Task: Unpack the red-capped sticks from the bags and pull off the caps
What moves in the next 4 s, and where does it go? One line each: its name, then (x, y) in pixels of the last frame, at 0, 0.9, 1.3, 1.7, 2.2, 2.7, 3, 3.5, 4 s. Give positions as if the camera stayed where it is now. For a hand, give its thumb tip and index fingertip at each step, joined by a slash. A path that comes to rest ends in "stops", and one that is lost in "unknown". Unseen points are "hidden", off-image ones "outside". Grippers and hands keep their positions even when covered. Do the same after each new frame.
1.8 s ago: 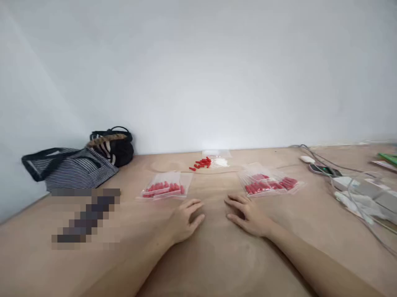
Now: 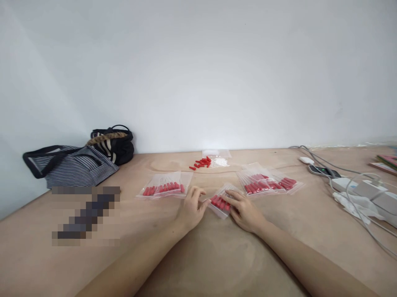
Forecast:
clear zip bag: (223, 200) (218, 193) (219, 191) (218, 191) (218, 192) (213, 198) (215, 202) (211, 203) (210, 206)
left hand: (209, 200)/(206, 197) (217, 201)/(211, 202) (217, 200)/(213, 204) (219, 202)/(213, 208) (216, 206)/(212, 210) (197, 211)/(206, 196) (207, 217)/(213, 202) (203, 212)/(206, 205) (201, 213)/(205, 210)
right hand: (231, 208)/(219, 197) (214, 213)/(212, 208) (214, 209)/(213, 205) (216, 206)/(214, 210) (221, 200)/(221, 206) (231, 204)/(225, 210) (236, 203)/(227, 208) (225, 208)/(219, 196) (224, 221)/(218, 198)

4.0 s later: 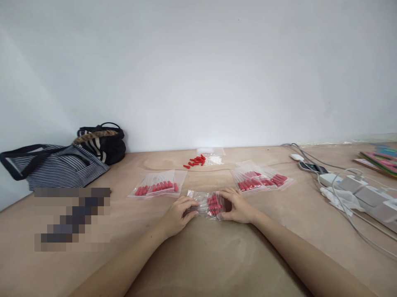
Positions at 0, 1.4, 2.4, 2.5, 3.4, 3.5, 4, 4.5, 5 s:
clear zip bag: (205, 205) (203, 205) (200, 205) (200, 205) (201, 206) (201, 206) (194, 202) stops
bunch of red-capped sticks: hidden (211, 205) (214, 207) (215, 208) (219, 210) (223, 210) (235, 185) (228, 186) (228, 187)
pair of red-capped sticks: hidden hidden hidden hidden (207, 201) (206, 201) (199, 196) stops
left hand: (197, 212)/(200, 209) (191, 211)/(193, 207) (189, 210)/(192, 207) (190, 209)/(193, 207) (185, 210)/(188, 207) (184, 210)/(188, 207) (179, 209)/(182, 205) stops
right hand: (219, 218)/(214, 196) (217, 210)/(222, 208) (214, 215)/(214, 210) (213, 217)/(214, 212) (222, 217)/(221, 215) (227, 216)/(228, 215) (238, 189)/(236, 189) (230, 183)/(230, 187) (229, 185)/(231, 194)

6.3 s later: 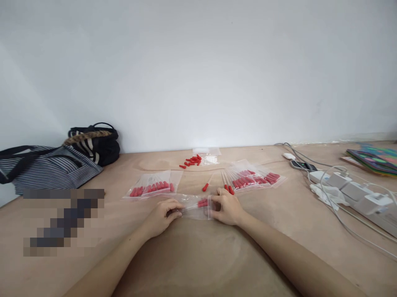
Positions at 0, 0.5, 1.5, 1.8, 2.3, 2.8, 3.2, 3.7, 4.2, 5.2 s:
clear zip bag: (195, 206) (194, 206) (197, 210) (197, 211) (199, 212) (196, 212) (171, 203) (133, 194) (122, 205) (122, 205)
clear zip bag: (158, 184) (158, 184) (158, 184) (158, 184) (158, 184) (158, 184) (158, 184) (158, 184) (160, 182) (199, 195)
pair of red-capped sticks: (202, 203) (203, 205) (237, 177) (226, 183) (219, 187) (217, 182) hidden hidden hidden (230, 187)
left hand: (180, 212)/(186, 211) (182, 213)/(186, 212) (179, 213)/(184, 205) (180, 208)/(177, 198) (181, 205)/(177, 196) (184, 203)/(177, 205) (166, 189)/(166, 184) (143, 178)/(149, 173) (164, 183)/(167, 184) (197, 209)/(199, 214)
right hand: (207, 214)/(205, 201) (206, 211)/(205, 206) (235, 178)/(234, 176) (227, 184)/(223, 186) (217, 190)/(217, 193) (206, 192)/(202, 189) (215, 192)/(210, 191) (215, 192)/(213, 191) (223, 196)/(220, 194) (211, 214)/(208, 208)

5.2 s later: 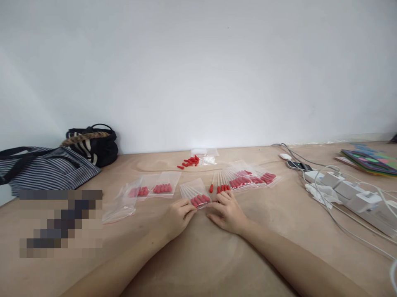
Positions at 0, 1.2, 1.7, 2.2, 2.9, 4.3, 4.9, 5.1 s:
clear zip bag: (196, 195) (196, 198) (195, 197) (200, 205) (194, 215) (192, 215) (197, 214) (194, 216)
pair of red-capped sticks: hidden hidden hidden hidden hidden (205, 219) (216, 218) (212, 220)
left hand: (195, 209)/(197, 214) (200, 211)/(200, 217) (197, 206)/(198, 212) (196, 220)/(198, 199) (185, 228)/(189, 215) (184, 228)/(187, 218) (181, 226)/(185, 221) (182, 226)/(190, 213)
right hand: (209, 214)/(205, 208) (206, 211)/(206, 215) (205, 212)/(207, 218) (215, 213)/(214, 215) (208, 230)/(205, 215) (208, 226)/(210, 217) (223, 224)/(222, 217) (217, 227)/(214, 223)

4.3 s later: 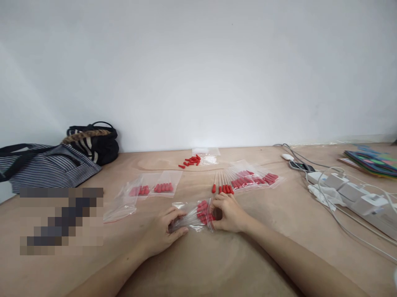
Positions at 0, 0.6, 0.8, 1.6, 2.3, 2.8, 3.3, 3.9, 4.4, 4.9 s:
pair of red-capped sticks: (207, 219) (218, 218) (214, 220) (237, 180) (213, 184) stops
bunch of red-capped sticks: hidden (208, 209) (203, 209) (194, 210) (194, 210) (194, 210) (194, 210) (194, 210) (194, 210) (198, 210)
left hand: (185, 228)/(188, 217) (183, 226)/(186, 221) (183, 226)/(191, 212) (176, 226)/(184, 209) (177, 226)/(184, 209) (176, 227)/(184, 209) (176, 226)/(183, 209) (177, 227)/(184, 209) (176, 227)/(183, 209) (181, 224)/(189, 210)
right hand: (209, 226)/(211, 217) (224, 224)/(224, 218) (218, 227)/(215, 224) (236, 182)/(238, 180) (210, 193)/(209, 194) (213, 196)/(210, 193) (215, 194)/(214, 192) (217, 192)/(217, 191) (219, 192)/(214, 190) (211, 212)/(208, 212)

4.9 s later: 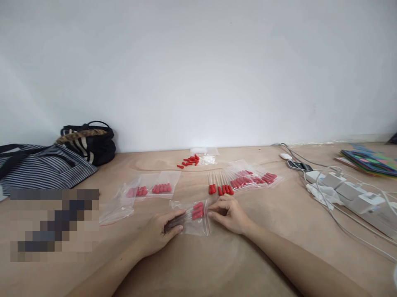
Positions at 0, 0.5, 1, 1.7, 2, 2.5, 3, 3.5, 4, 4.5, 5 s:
bunch of red-capped sticks: (197, 211) (197, 212) (197, 211) (197, 211) (198, 212) (202, 218) (203, 218) (206, 219) (216, 213) (226, 200) (237, 179)
left hand: (180, 226)/(187, 211) (184, 223)/(188, 211) (184, 222)/(188, 211) (184, 222)/(188, 210) (184, 222)/(189, 211) (184, 224)/(189, 213) (184, 224)/(188, 213) (184, 223)/(188, 213) (179, 224)/(184, 211) (179, 224)/(184, 211) (177, 216)/(178, 208)
right hand: (210, 213)/(207, 212) (214, 220)/(211, 216) (206, 217)/(208, 210) (201, 224)/(200, 201) (199, 221)/(201, 205) (199, 228)/(206, 214) (201, 232)/(205, 216) (201, 229)/(207, 220) (220, 221)/(216, 212) (225, 205)/(225, 201) (234, 178)/(234, 178)

